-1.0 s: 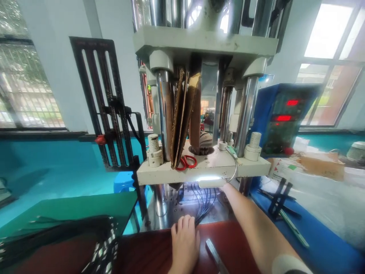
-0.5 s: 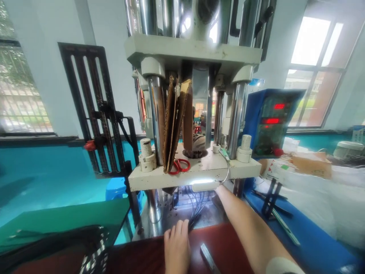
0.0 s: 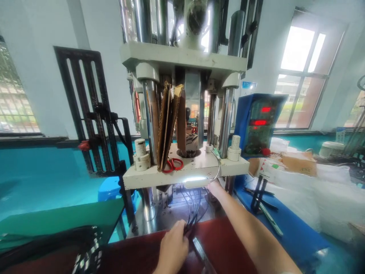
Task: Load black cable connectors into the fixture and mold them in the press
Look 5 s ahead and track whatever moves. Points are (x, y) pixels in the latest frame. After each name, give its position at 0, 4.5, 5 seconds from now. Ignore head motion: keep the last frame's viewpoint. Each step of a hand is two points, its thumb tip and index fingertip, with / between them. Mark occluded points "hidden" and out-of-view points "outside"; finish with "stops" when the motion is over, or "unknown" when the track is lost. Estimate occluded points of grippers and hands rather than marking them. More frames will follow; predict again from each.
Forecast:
black cable bundle with white labels: (189, 227) (186, 249) (190, 238)
left hand: (180, 237)/(187, 225) (199, 219)/(201, 225) (198, 218)/(200, 224)

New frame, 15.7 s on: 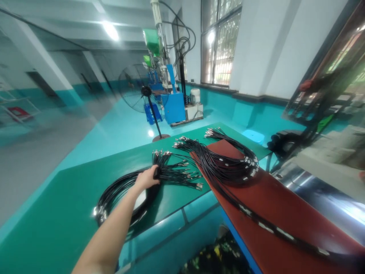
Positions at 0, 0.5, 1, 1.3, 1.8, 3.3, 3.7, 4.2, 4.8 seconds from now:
black cable bundle with metal connectors: (153, 183) (122, 145) outside (311, 256) outside outside (342, 272) (332, 263) (337, 264)
left hand: (158, 180)/(158, 167) (130, 142)/(135, 128) (310, 262)/(322, 272) outside unknown

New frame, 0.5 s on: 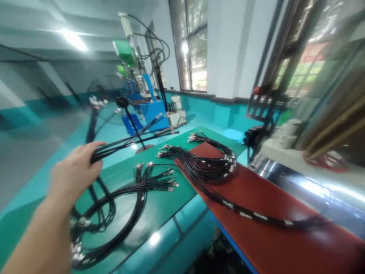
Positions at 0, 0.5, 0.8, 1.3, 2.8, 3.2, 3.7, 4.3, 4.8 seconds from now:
black cable bundle with metal connectors: (91, 164) (286, 257) (279, 229) (304, 242) (300, 237) (299, 235) (293, 230) (296, 230) (295, 227)
left hand: (101, 158)/(106, 143) (274, 234)/(283, 240) outside outside outside outside outside outside outside

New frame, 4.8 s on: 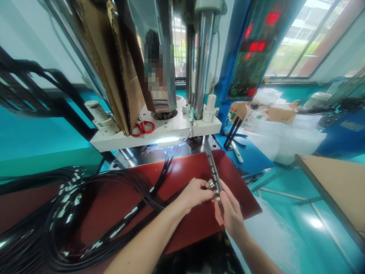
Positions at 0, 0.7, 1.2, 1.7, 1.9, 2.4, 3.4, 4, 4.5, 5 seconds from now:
metal fixture bar: (214, 175) (218, 176) (218, 174) (215, 174) (214, 174) (213, 176) (212, 178) (212, 177) (208, 178) (205, 177)
left hand: (214, 194)/(212, 196) (210, 183)/(203, 181) (210, 186)/(207, 186) (209, 187)/(208, 191) (210, 187)/(211, 190) (206, 179)/(201, 181) (209, 182)/(204, 188) (201, 174)/(196, 176) (204, 177)/(198, 181) (201, 178)/(195, 181)
right hand: (221, 190)/(216, 179) (223, 191)/(218, 180) (225, 191)/(219, 180) (223, 192)/(218, 180) (221, 193)/(216, 181) (221, 191)/(216, 181) (221, 194)/(215, 181) (220, 192)/(214, 181) (218, 194)/(212, 183) (215, 195)/(209, 183)

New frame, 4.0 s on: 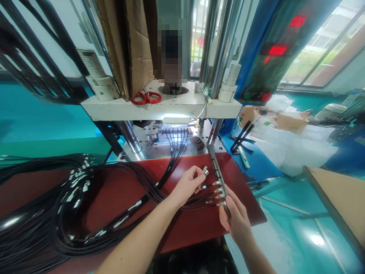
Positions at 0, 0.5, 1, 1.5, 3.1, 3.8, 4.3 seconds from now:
black cable bundle with metal connectors: (148, 186) (149, 187) (146, 186) (147, 186) (147, 187) (155, 192) (157, 184)
metal fixture bar: (220, 180) (215, 180) (212, 179) (215, 179) (204, 179) (214, 181) (220, 178)
left hand: (208, 176)/(202, 177) (210, 179)/(204, 183) (207, 180)/(201, 182) (202, 169)/(198, 175) (195, 171)/(191, 176) (216, 203)/(214, 207) (220, 198)/(220, 199)
right hand: (226, 196)/(220, 184) (224, 198)/(217, 186) (220, 199)/(214, 186) (224, 197)/(218, 185) (215, 200)/(210, 187) (222, 192)/(215, 183) (224, 188)/(219, 181)

